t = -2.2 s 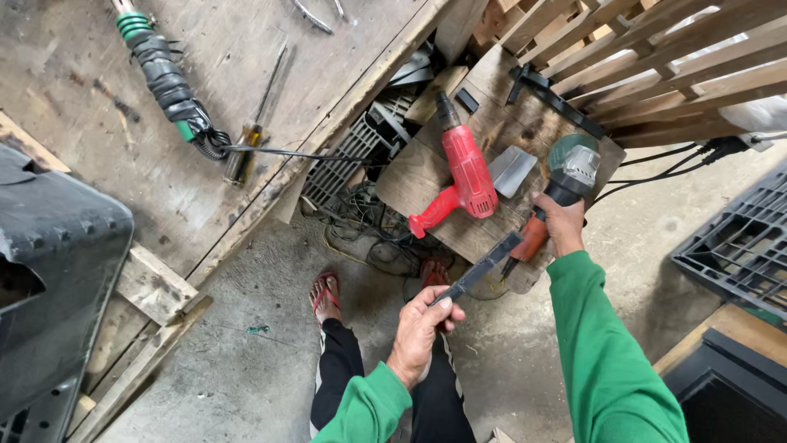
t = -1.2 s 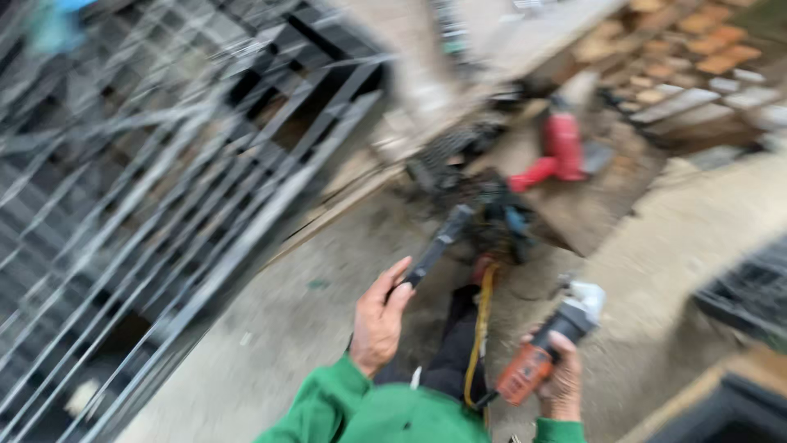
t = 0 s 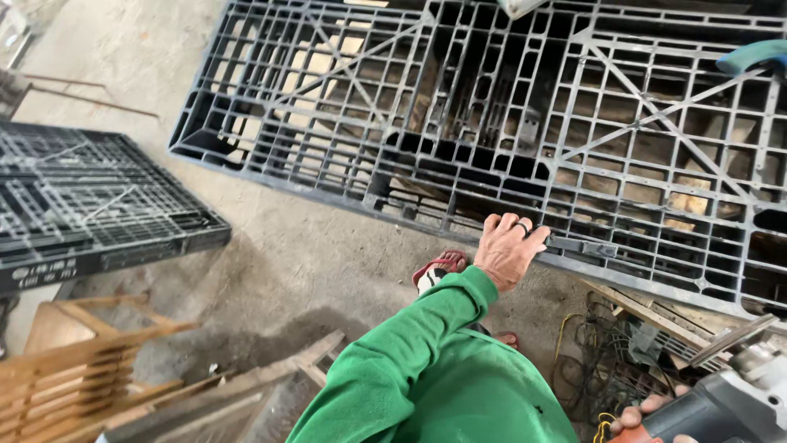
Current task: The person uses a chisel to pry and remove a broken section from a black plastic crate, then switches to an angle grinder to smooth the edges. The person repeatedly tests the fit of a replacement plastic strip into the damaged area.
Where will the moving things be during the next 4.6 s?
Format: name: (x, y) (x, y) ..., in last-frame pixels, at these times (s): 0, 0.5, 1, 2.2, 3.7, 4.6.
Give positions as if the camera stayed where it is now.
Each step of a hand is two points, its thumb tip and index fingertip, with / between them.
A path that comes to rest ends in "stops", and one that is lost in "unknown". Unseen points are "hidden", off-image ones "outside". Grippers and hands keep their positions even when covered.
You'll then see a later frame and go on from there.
orange and grey angle grinder: (719, 406) (578, 427) (483, 412) (464, 404) (441, 349) (438, 341)
black plastic strip: (566, 245) (523, 270) (519, 255) (527, 273) (497, 283) (493, 278)
left hand: (544, 248)/(547, 231) (500, 264)/(513, 248) (494, 273)/(517, 243) (493, 258)/(520, 245) (486, 272)/(473, 264) (484, 269)/(472, 264)
right hand: (721, 440)/(697, 386) (539, 436)/(558, 406) (450, 406)/(463, 390) (433, 381)/(465, 399) (407, 332)/(445, 350) (405, 325)/(439, 344)

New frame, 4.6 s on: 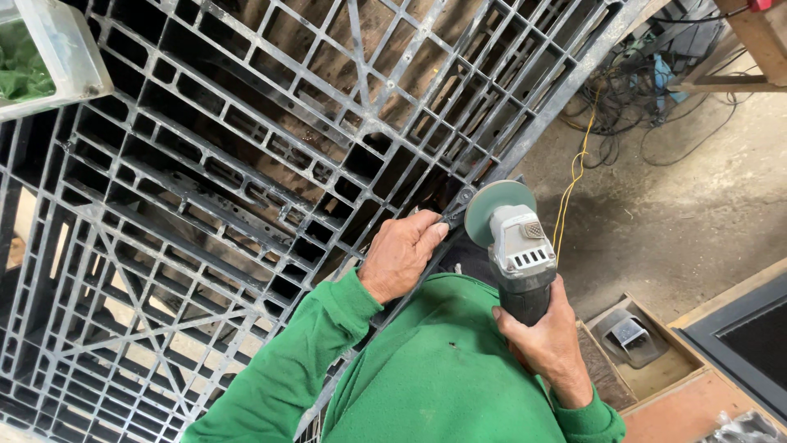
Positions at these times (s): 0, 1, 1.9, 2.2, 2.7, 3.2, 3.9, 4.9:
orange and grey angle grinder: (524, 277) (521, 282) (532, 286) (582, 288) (534, 274) (524, 281) (530, 285) (538, 270)
right hand: (498, 313)/(528, 274) (495, 314)/(527, 275) (506, 319)/(538, 281) (543, 311)/(577, 282) (510, 308)/(546, 265) (509, 312)/(548, 268) (515, 328)/(538, 276) (517, 325)/(536, 268)

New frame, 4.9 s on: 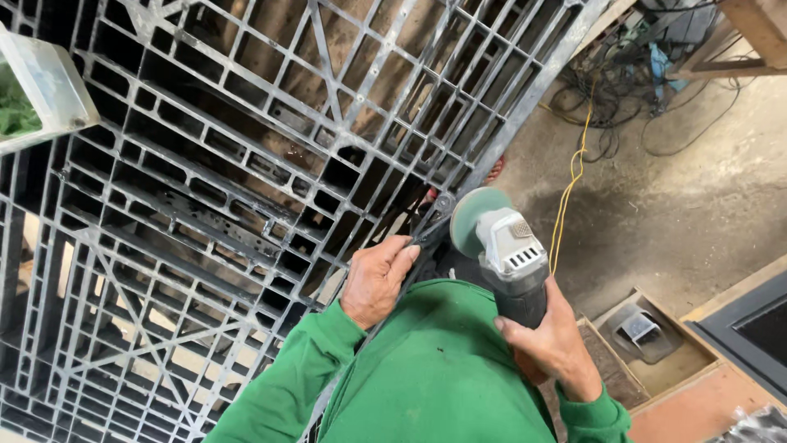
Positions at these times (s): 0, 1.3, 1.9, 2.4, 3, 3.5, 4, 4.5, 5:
orange and grey angle grinder: (516, 278) (511, 297) (540, 274) (502, 291) (507, 284) (507, 281) (576, 291) (506, 287) (496, 289)
black plastic strip: (435, 229) (432, 244) (440, 228) (424, 238) (431, 235) (430, 237) (429, 224) stops
left hand: (415, 255)/(411, 251) (414, 253)/(414, 252) (416, 252)/(414, 252) (415, 253)/(413, 253) (419, 253)/(414, 257) (419, 252)/(415, 256) (405, 249)/(403, 232) (412, 245)/(414, 244) (414, 244)/(416, 244)
right hand: (500, 335)/(516, 276) (503, 334)/(520, 273) (519, 314)/(546, 278) (488, 329)/(518, 268) (487, 326)/(522, 269) (495, 322)/(528, 273) (541, 327)/(574, 294) (488, 326)/(520, 277) (485, 325)/(519, 271)

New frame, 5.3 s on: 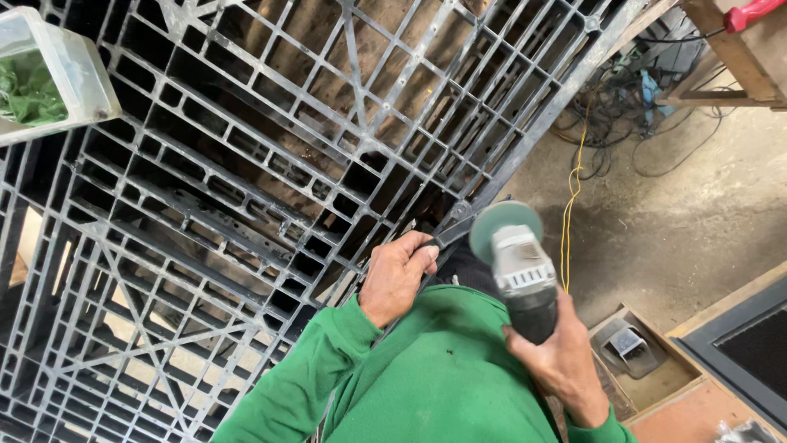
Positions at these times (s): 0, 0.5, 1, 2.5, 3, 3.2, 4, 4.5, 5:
orange and grey angle grinder: (528, 293) (528, 290) (520, 296) (519, 294) (534, 286) (541, 303) (520, 290) (515, 296) (512, 300)
right hand: (506, 327)/(540, 278) (508, 327)/(541, 286) (504, 328)/(536, 284) (503, 329)/(540, 276) (513, 328)/(547, 286) (521, 342)/(548, 296) (506, 344)/(534, 300) (502, 345)/(527, 295) (498, 345)/(523, 295)

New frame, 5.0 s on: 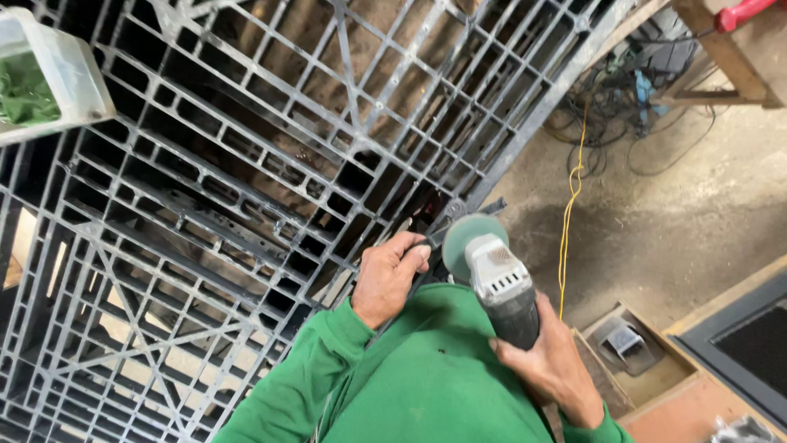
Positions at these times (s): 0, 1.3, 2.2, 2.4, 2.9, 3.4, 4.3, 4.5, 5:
orange and grey angle grinder: (507, 300) (518, 293) (526, 292) (547, 282) (512, 301) (515, 299) (513, 302) (517, 289) (503, 299)
right hand: (493, 345)/(518, 296) (499, 329)/(535, 279) (507, 329)/(543, 280) (526, 321)/(559, 286) (502, 343)/(521, 291) (503, 339)/(523, 282) (501, 340)/(520, 286) (502, 339)/(522, 290) (498, 341)/(513, 288)

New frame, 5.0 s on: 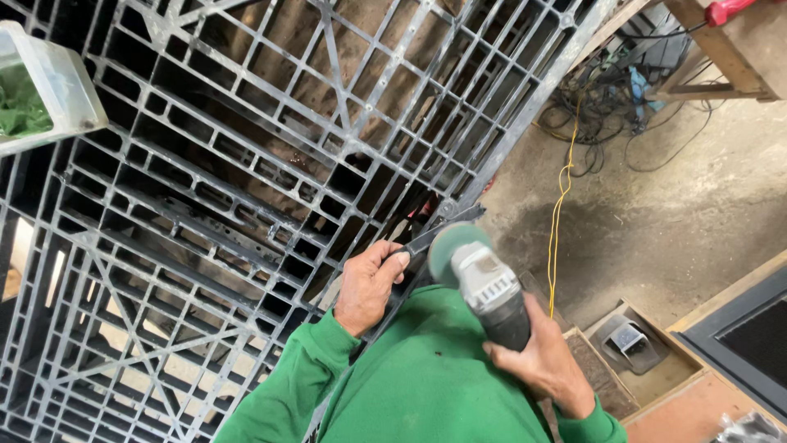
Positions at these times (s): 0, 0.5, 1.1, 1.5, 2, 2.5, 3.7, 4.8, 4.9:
orange and grey angle grinder: (496, 304) (517, 290) (516, 280) (535, 281) (529, 278) (513, 294) (536, 277) (631, 217) (632, 218)
left hand: (405, 255)/(408, 256) (404, 256)/(408, 257) (404, 257)/(407, 257) (407, 254)/(411, 255) (411, 258)/(413, 261) (412, 258)/(415, 260) (408, 264)/(410, 265) (434, 193)/(430, 185) (425, 193)/(423, 187)
right hand: (492, 346)/(506, 293) (502, 337)/(520, 280) (505, 333)/(523, 283) (517, 320)/(544, 281) (508, 319)/(540, 274) (502, 334)/(533, 279) (519, 317)/(555, 276) (620, 263)/(623, 226) (620, 266)/(623, 227)

